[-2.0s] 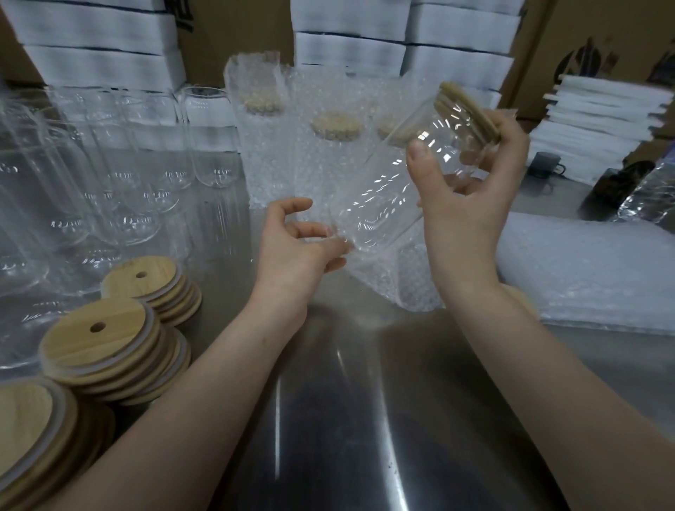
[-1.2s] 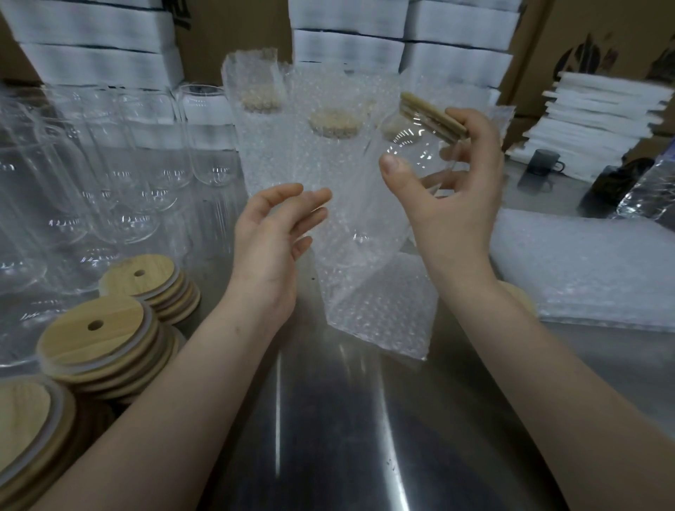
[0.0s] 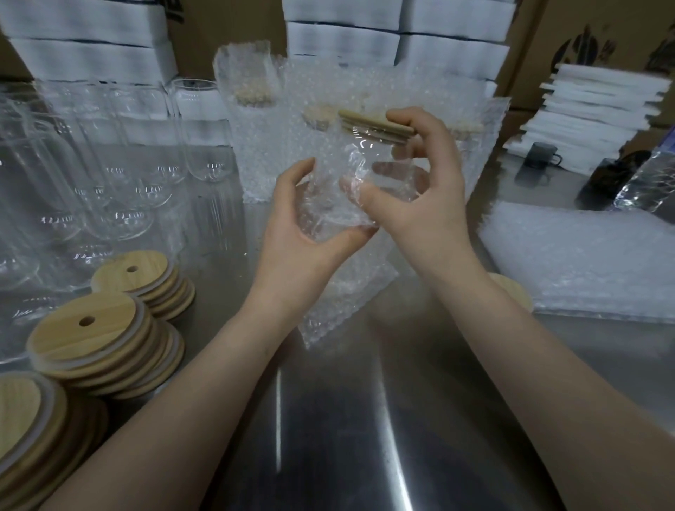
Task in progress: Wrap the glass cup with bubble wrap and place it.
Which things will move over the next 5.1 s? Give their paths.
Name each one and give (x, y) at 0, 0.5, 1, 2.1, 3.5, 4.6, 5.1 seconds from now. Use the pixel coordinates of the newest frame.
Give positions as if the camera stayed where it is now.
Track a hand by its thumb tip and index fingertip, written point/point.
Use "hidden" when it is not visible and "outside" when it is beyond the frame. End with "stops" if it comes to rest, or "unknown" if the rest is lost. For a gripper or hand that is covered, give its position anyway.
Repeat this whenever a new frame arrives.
glass cup with wooden lid: (361, 188) (385, 177) (363, 192) (347, 218) (337, 220) (334, 218) (331, 221)
bubble wrap bag: (348, 242) (356, 227) (347, 213) (349, 194) (336, 199) (334, 215) (330, 225)
left hand: (376, 222)/(318, 157) (380, 261)/(353, 209) (376, 244)/(348, 208) (346, 243)/(335, 196) (284, 150)/(282, 139) (293, 166)/(305, 161) (335, 202)/(316, 168)
right hand: (354, 185)/(388, 123) (382, 156)/(434, 97) (355, 171)/(400, 100) (451, 137)/(447, 89) (390, 150)/(390, 149) (397, 179)/(385, 162) (367, 170)/(347, 171)

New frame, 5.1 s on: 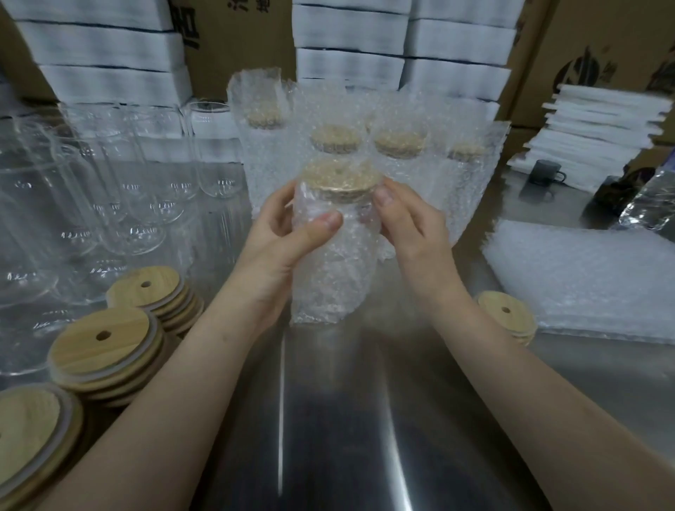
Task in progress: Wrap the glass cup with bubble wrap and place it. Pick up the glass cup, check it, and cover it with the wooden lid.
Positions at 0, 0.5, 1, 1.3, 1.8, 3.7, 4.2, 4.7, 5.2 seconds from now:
glass cup with wooden lid: (336, 237) (317, 225) (251, 188) (258, 189) (265, 188) (274, 178) stops
bubble wrap bag: (335, 240) (318, 230) (251, 188) (258, 187) (265, 182) (272, 168) stops
clear glass cup: (215, 148) (215, 148) (215, 148) (215, 148) (215, 148) hidden hidden (205, 164) (311, 200)
left hand: (341, 223)/(323, 189) (342, 229)/(298, 184) (283, 226)/(215, 200) (275, 238)/(239, 196) (295, 208)/(249, 194) unknown
right hand: (372, 193)/(353, 193) (295, 226)/(318, 178) (215, 177)/(266, 139) (221, 173)/(271, 134) (242, 160)/(273, 125) unknown

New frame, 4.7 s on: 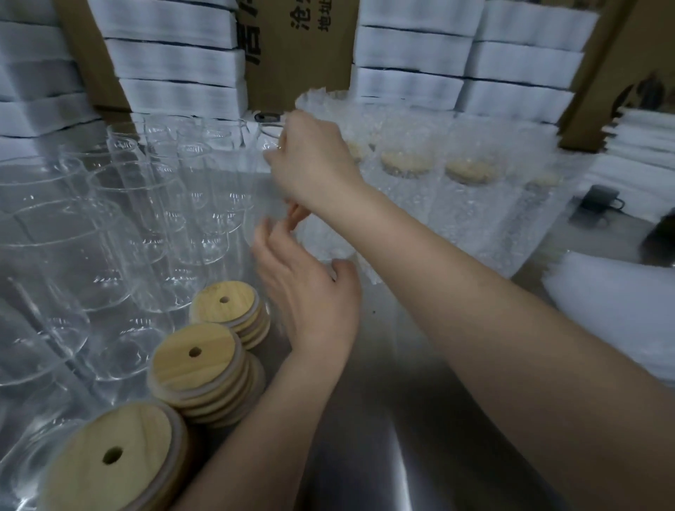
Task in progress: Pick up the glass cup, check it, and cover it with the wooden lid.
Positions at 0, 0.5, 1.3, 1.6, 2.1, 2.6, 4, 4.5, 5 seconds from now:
clear glass cup: (283, 184) (399, 231) (406, 264) (413, 260) (406, 264) (417, 269) (431, 285) stops
left hand: (333, 261)/(288, 221) (407, 268)/(339, 204) (440, 295)/(380, 227) (431, 275)/(386, 230) (425, 261)/(389, 238) (421, 267)/(398, 239) (440, 270)/(418, 238) (414, 243)/(407, 231) (472, 289)/(419, 231)
right hand: (279, 146)/(285, 150) (424, 202)/(422, 195) (432, 263)/(418, 231) (438, 249)/(422, 230) (435, 254)/(414, 233) (468, 235)/(410, 237) (478, 234)/(424, 260) (475, 238)/(433, 262) (484, 234)/(431, 250)

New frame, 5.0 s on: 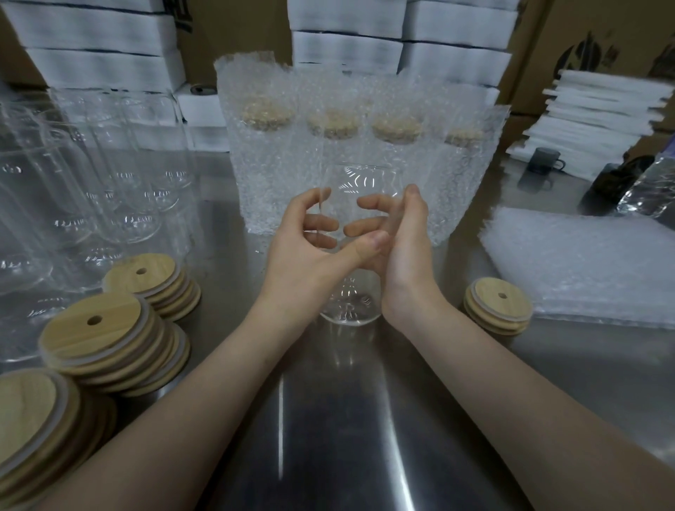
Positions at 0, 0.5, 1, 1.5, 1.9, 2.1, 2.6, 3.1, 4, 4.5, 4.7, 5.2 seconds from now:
clear glass cup: (356, 242) (365, 243) (358, 245) (364, 245) (367, 243) (368, 245) (371, 240) (368, 245) (357, 228) (347, 223) (340, 216) (335, 208)
left hand: (381, 238)/(337, 187) (349, 217)/(350, 198) (321, 204)/(326, 183) (383, 240)/(339, 201) (348, 213)/(342, 195) (334, 209)/(343, 193) (405, 250)/(343, 179) (356, 224)/(356, 191) (366, 273)/(347, 177) (353, 265)/(334, 178) (349, 262)/(323, 170) (354, 261)/(316, 169)
right hand: (404, 187)/(354, 207) (406, 193)/(370, 217) (401, 189)/(352, 207) (410, 181)/(361, 202) (413, 190)/(367, 205) (403, 194)/(368, 211) (414, 186)/(361, 199) (411, 192)/(377, 210) (385, 173)/(360, 180) (360, 189)/(350, 178) (356, 206)/(350, 168) (380, 193)/(353, 165)

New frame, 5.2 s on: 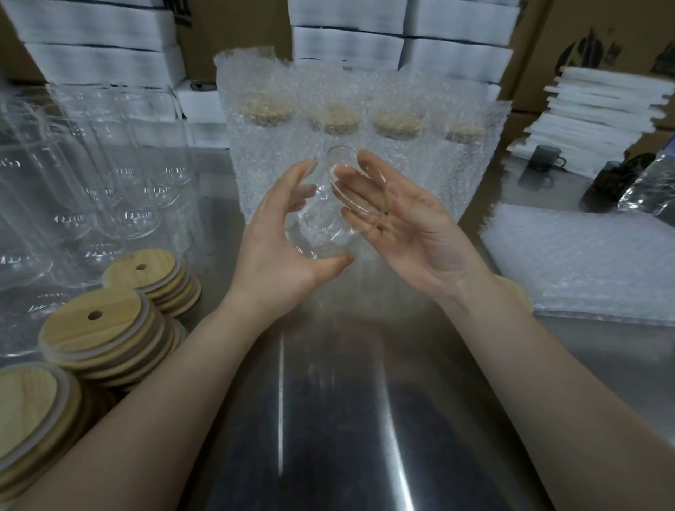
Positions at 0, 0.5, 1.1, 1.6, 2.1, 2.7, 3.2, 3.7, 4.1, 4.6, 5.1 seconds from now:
clear glass cup: (335, 203) (349, 213) (273, 202) (290, 212) (282, 209) (281, 213) (292, 219) (274, 205) (278, 198) (266, 205) (282, 210)
left hand: (354, 257)/(316, 164) (362, 263)/(329, 167) (244, 162)/(278, 190) (259, 171)/(297, 211) (244, 172)/(303, 208) (230, 181)/(305, 208) (244, 181)/(313, 213) (235, 173)/(283, 200) (252, 173)/(291, 185) (213, 174)/(294, 195) (230, 186)/(311, 192)
right hand: (381, 189)/(354, 161) (399, 165)/(368, 172) (303, 257)/(316, 179) (301, 229)/(329, 186) (343, 201)/(321, 174) (295, 261)/(312, 182) (332, 207)/(341, 197) (338, 195)/(323, 186) (351, 184)/(322, 171) (315, 218)/(300, 169) (277, 271)/(313, 174)

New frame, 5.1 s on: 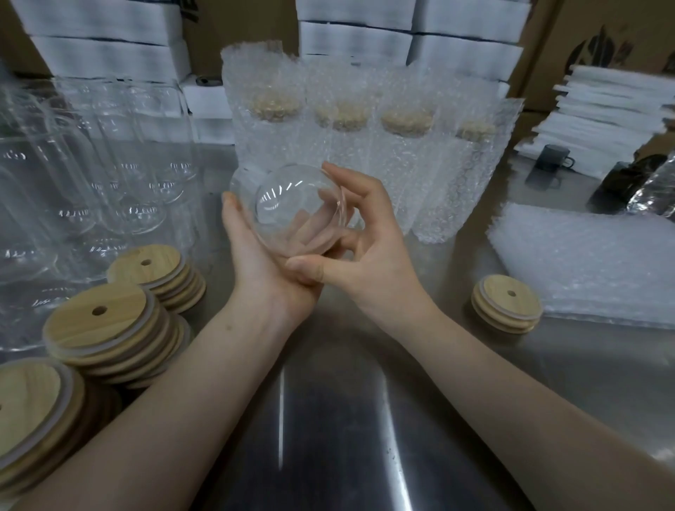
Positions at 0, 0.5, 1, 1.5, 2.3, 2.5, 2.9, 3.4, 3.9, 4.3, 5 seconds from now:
clear glass cup: (289, 206) (294, 197) (284, 179) (307, 198) (267, 200) stops
round wooden lid: (510, 294) (510, 294) (510, 294) (510, 294) (463, 278) (450, 282) (387, 236) (364, 231) (367, 229) (362, 226) (367, 232)
left hand: (236, 182)/(317, 189) (243, 172)/(289, 192) (249, 162)/(274, 165) (337, 201)/(272, 156) (302, 198)/(223, 168) (300, 202)/(214, 166) (339, 204)/(304, 137) (361, 239)/(356, 194) (382, 273)/(349, 190) (375, 263)/(343, 187) (372, 272)/(346, 190)
right hand: (284, 268)/(322, 170) (338, 204)/(360, 199) (370, 198)/(357, 212) (418, 249)/(446, 245) (420, 261)/(435, 249) (413, 267)/(429, 260) (376, 204)/(376, 211) (376, 182)/(349, 210) (346, 228)/(356, 208) (379, 200)/(350, 203) (342, 225)/(367, 208)

